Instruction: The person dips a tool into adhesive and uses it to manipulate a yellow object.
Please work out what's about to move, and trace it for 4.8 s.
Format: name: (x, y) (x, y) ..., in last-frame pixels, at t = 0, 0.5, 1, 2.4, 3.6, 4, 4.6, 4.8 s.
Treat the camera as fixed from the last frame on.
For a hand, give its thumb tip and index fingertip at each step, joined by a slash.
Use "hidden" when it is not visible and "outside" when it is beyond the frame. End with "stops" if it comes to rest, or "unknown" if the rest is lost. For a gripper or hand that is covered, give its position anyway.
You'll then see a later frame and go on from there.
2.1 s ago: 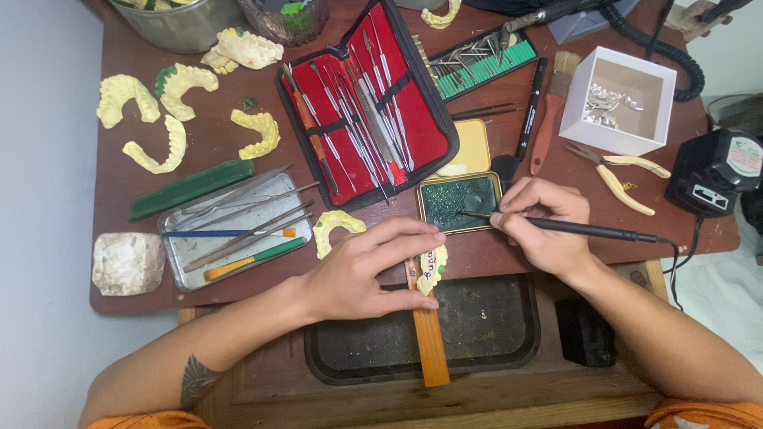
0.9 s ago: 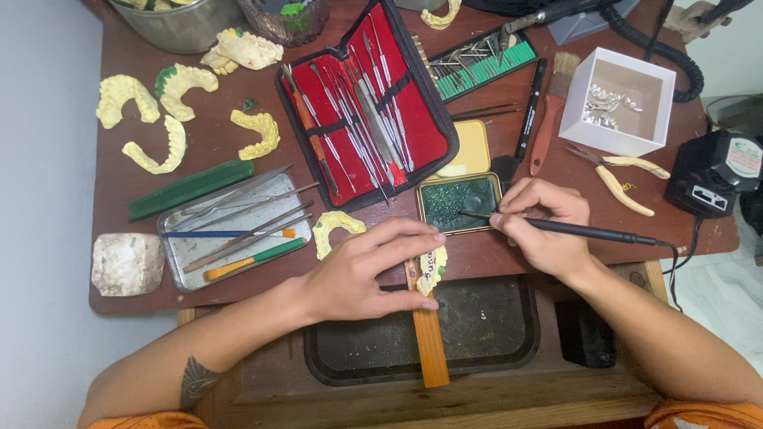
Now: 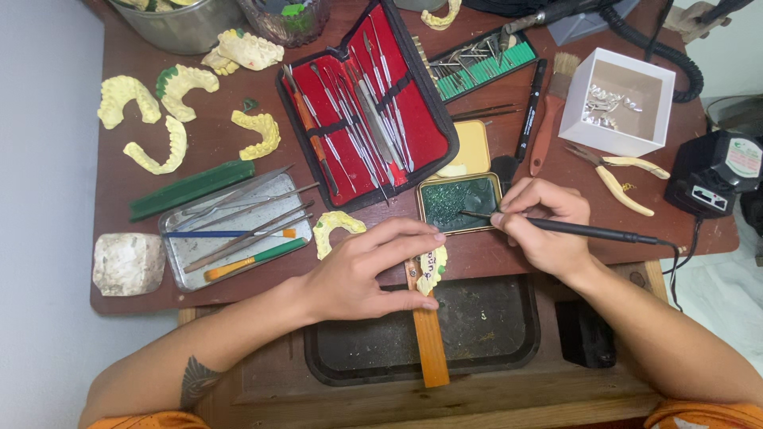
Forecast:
black corded wax pen: (565, 228) (566, 228) (571, 227) (528, 248) stops
left hand: (436, 305)/(443, 244) (435, 306)/(444, 243) (437, 306)/(443, 243) (436, 300)/(428, 245) stops
right hand: (493, 211)/(503, 217) (492, 211)/(503, 217) (500, 210)/(511, 213) (485, 267)/(489, 249) stops

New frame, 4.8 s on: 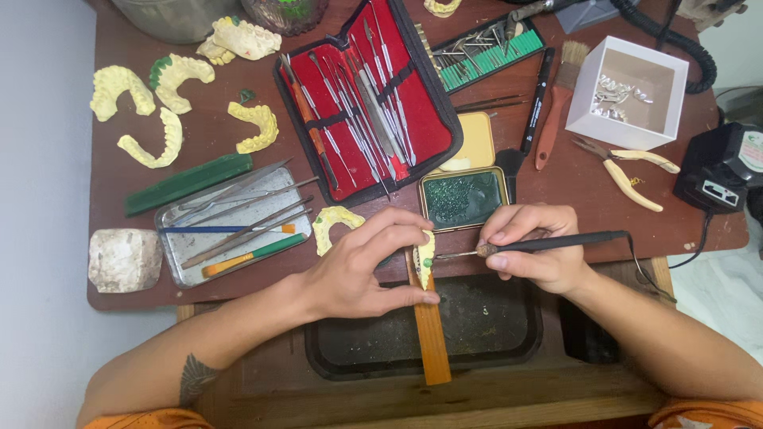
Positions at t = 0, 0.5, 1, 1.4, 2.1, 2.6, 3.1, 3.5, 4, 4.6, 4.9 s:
yellow dental cast: (426, 257) (426, 258) (426, 258) (425, 258) (427, 258) (426, 258) (426, 258) (425, 260) (426, 259) (426, 271) (424, 277)
black corded wax pen: (533, 244) (533, 244) (531, 245) (532, 245) (532, 245) (532, 245) (533, 243) (535, 238) (568, 215) (566, 223) (562, 223)
left hand: (436, 299)/(428, 244) (437, 299)/(430, 244) (436, 299)/(429, 244) (437, 297)/(430, 243) (436, 298)/(430, 244) (436, 300)/(429, 245) (436, 298)/(430, 244) (435, 299)/(431, 246) (436, 290)/(438, 253) (433, 320)/(430, 256) (432, 332)/(434, 254)
right hand: (489, 264)/(494, 245) (490, 263)/(495, 244) (487, 265)/(493, 246) (489, 263)/(494, 244) (488, 263)/(494, 244) (489, 264)/(494, 245) (488, 261)/(494, 243) (496, 254)/(502, 236) (524, 219)/(531, 202) (497, 214)/(511, 204) (489, 215)/(500, 207)

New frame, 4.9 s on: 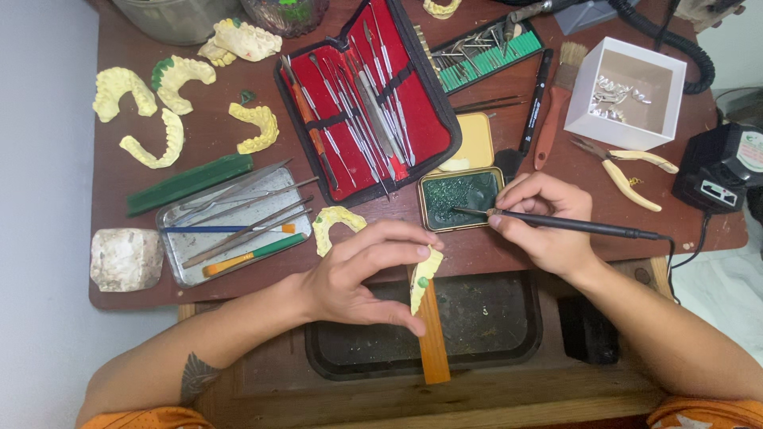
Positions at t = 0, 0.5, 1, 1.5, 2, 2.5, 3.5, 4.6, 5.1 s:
yellow dental cast: (423, 276) (418, 287) (419, 259) (418, 244) stops
black corded wax pen: (560, 223) (558, 223) (555, 222) (548, 224) stops
left hand: (430, 330)/(433, 253) (412, 339)/(431, 255) (418, 302)/(426, 230) (426, 276)/(426, 219) (412, 244)/(427, 225) (414, 246)/(427, 228) (410, 243)/(421, 214) (403, 235)/(420, 210) (406, 237)/(423, 214)
right hand: (488, 215)/(499, 207) (489, 213)/(501, 204) (485, 216)/(496, 209) (479, 218)/(488, 211) stops

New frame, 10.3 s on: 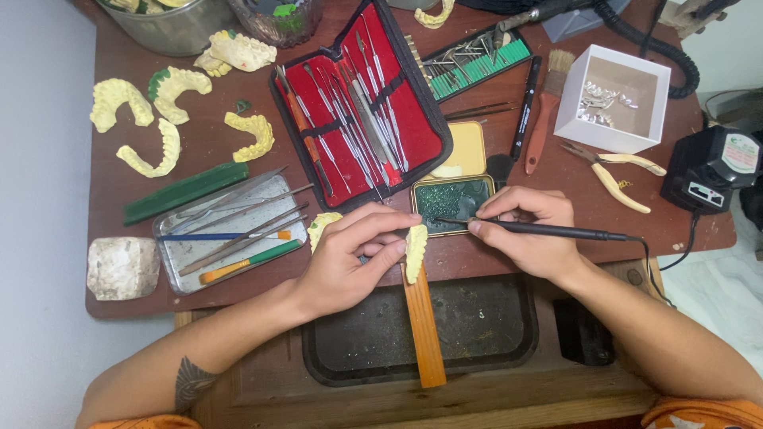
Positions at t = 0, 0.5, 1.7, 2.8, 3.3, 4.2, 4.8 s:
yellow dental cast: (416, 251) (415, 252) (427, 267) stops
black corded wax pen: (538, 229) (537, 229) (531, 245) stops
left hand: (398, 241)/(415, 221) (400, 241)/(414, 217) (417, 263)/(423, 234) (416, 266)/(419, 241) stops
right hand: (472, 222)/(480, 220) (471, 222)/(479, 220) (483, 253)/(494, 236) (475, 258)/(486, 239) stops

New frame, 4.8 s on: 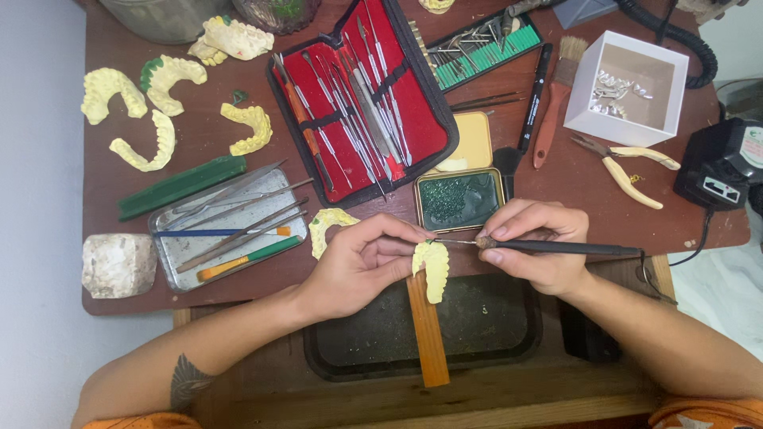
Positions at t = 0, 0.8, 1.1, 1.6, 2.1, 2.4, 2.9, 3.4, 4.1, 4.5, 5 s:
yellow dental cast: (435, 267) (434, 267) (434, 267) (435, 268) (435, 268) (434, 267) (429, 267) (417, 253) (421, 253) (422, 261) (426, 266)
black corded wax pen: (539, 245) (539, 245) (540, 246) (539, 246) (540, 246) (542, 246) (560, 225) (547, 228) stops
left hand: (419, 264)/(423, 238) (419, 265)/(423, 239) (419, 265)/(423, 239) (419, 265)/(422, 239) (419, 265)/(423, 239) (419, 265)/(423, 239) (415, 257)/(424, 225) (405, 239)/(416, 211) (409, 240)/(415, 213) (413, 252)/(418, 224) (416, 257)/(421, 231)
right hand: (482, 256)/(494, 239) (484, 255)/(496, 238) (483, 256)/(495, 237) (484, 255)/(496, 238) (486, 255)/(497, 238) (490, 252)/(501, 235) (486, 215)/(502, 211) (477, 219)/(486, 214) stops

